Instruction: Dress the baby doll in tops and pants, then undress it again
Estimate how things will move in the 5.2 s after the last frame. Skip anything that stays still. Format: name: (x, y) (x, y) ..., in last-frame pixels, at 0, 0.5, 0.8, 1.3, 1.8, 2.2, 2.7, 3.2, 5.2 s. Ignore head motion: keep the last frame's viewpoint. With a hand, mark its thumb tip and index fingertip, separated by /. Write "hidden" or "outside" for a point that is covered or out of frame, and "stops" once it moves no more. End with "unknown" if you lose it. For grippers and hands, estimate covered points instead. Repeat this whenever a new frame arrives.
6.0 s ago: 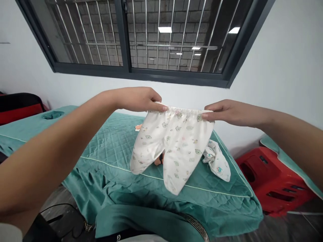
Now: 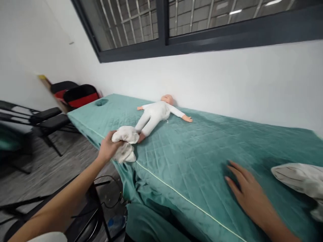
cream floral baby clothes: (125, 143) (108, 166) (93, 186) (61, 230) hidden hidden hidden hidden hidden
white teal-print baby top: (300, 180) (300, 180) (300, 180) (300, 180) (300, 180) (276, 163) (214, 136) (225, 149) (224, 149)
white teal-print baby pants: hidden hidden hidden hidden hidden hidden hidden (272, 151) outside

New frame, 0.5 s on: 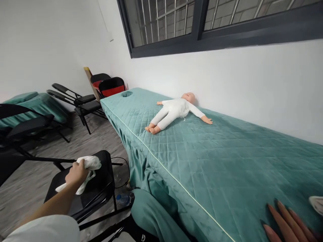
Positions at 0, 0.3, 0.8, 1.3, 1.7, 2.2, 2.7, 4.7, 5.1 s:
cream floral baby clothes: (126, 146) (113, 159) (88, 184) hidden hidden hidden hidden hidden hidden
white teal-print baby top: (317, 204) (317, 204) (317, 204) (317, 204) (318, 189) (235, 142) (245, 159) stops
white teal-print baby pants: hidden hidden hidden hidden hidden hidden (316, 177) outside outside

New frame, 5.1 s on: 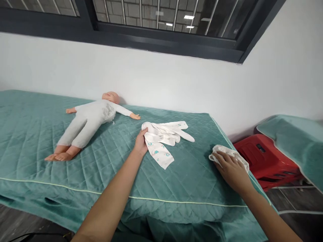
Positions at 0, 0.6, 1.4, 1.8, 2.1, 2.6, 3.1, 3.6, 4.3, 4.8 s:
white teal-print baby top: (163, 138) (167, 133) (172, 132) (176, 155) (168, 152) (159, 151) (162, 141) stops
left hand: (149, 128)/(150, 126) (178, 94)/(179, 97) (141, 89)/(151, 87) (137, 124)/(138, 122) (136, 123)/(131, 121) (151, 137)/(147, 133) (156, 126)/(151, 121) (157, 126)/(152, 125) (158, 139)/(153, 132) (158, 153)/(153, 144)
right hand: (213, 162)/(210, 155) (179, 112)/(174, 101) (191, 105)/(199, 112) (208, 129)/(209, 131) (194, 127)/(196, 128) (165, 138)/(170, 133) (170, 128)/(177, 122) (168, 129)/(174, 125) (164, 144)/(170, 136) (161, 162)/(167, 151)

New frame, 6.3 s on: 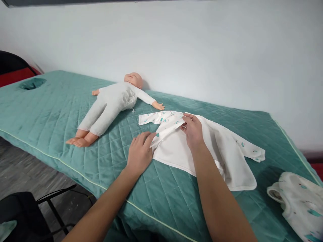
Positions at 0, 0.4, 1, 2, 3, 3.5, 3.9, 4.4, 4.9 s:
left hand: (147, 145)/(155, 134) (148, 146)/(158, 140) (148, 140)/(146, 152) (142, 116)/(143, 112) (138, 119)/(140, 117) (138, 120)/(142, 118) (136, 123)/(139, 120) (157, 152)/(162, 149) (181, 129)/(177, 118)
right hand: (182, 117)/(183, 115) (185, 115)/(186, 115) (182, 116)/(183, 111) (178, 121)/(176, 118) (242, 135)/(242, 132) (224, 139)/(216, 131) (210, 137)/(206, 126) (184, 139)/(193, 130) (191, 135)/(204, 129)

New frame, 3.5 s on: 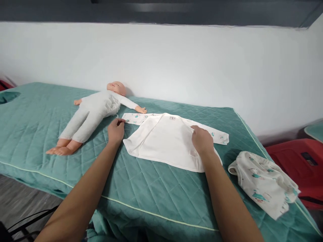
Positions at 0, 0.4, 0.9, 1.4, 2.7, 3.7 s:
white teal-print baby top: (171, 141) (169, 140) (169, 140) (169, 140) (169, 142) (146, 143)
left hand: (122, 123)/(126, 122) (119, 126)/(123, 124) (139, 149)/(144, 146) (161, 127)/(158, 119) (161, 128)/(163, 122) (167, 132)/(166, 124)
right hand: (197, 132)/(191, 126) (184, 131)/(181, 122) (165, 136)/(173, 128) (171, 132)/(182, 126) (180, 132)/(185, 123) (171, 133)/(174, 126)

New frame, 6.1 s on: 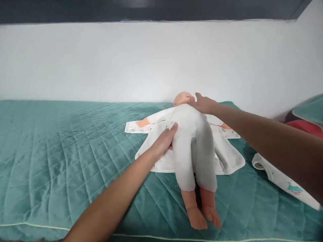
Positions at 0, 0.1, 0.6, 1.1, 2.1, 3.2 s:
baby doll: (190, 133) (191, 133) (191, 131) (194, 132) (204, 134) (200, 133)
white teal-print baby top: (169, 156) (169, 156) (162, 152) (164, 148) stops
left hand: (178, 121)/(183, 131) (176, 121)/(172, 135) (162, 129)/(162, 126) (153, 118)/(153, 121) (160, 119)/(159, 122) (159, 124)/(159, 126)
right hand: (186, 99)/(194, 96) (187, 96)/(194, 94) (160, 119)/(157, 116) (159, 116)/(161, 113) (162, 124)/(167, 121) (216, 120)/(216, 119)

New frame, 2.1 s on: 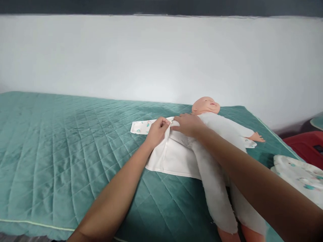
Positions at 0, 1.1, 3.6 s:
baby doll: (217, 143) (213, 141) (189, 142)
white teal-print baby top: (174, 153) (174, 154) (167, 149)
left hand: (169, 122)/(168, 125) (168, 127)/(167, 129) (183, 119)/(183, 122)
right hand: (171, 127)/(175, 124) (231, 128)/(231, 126) (205, 131)/(204, 124)

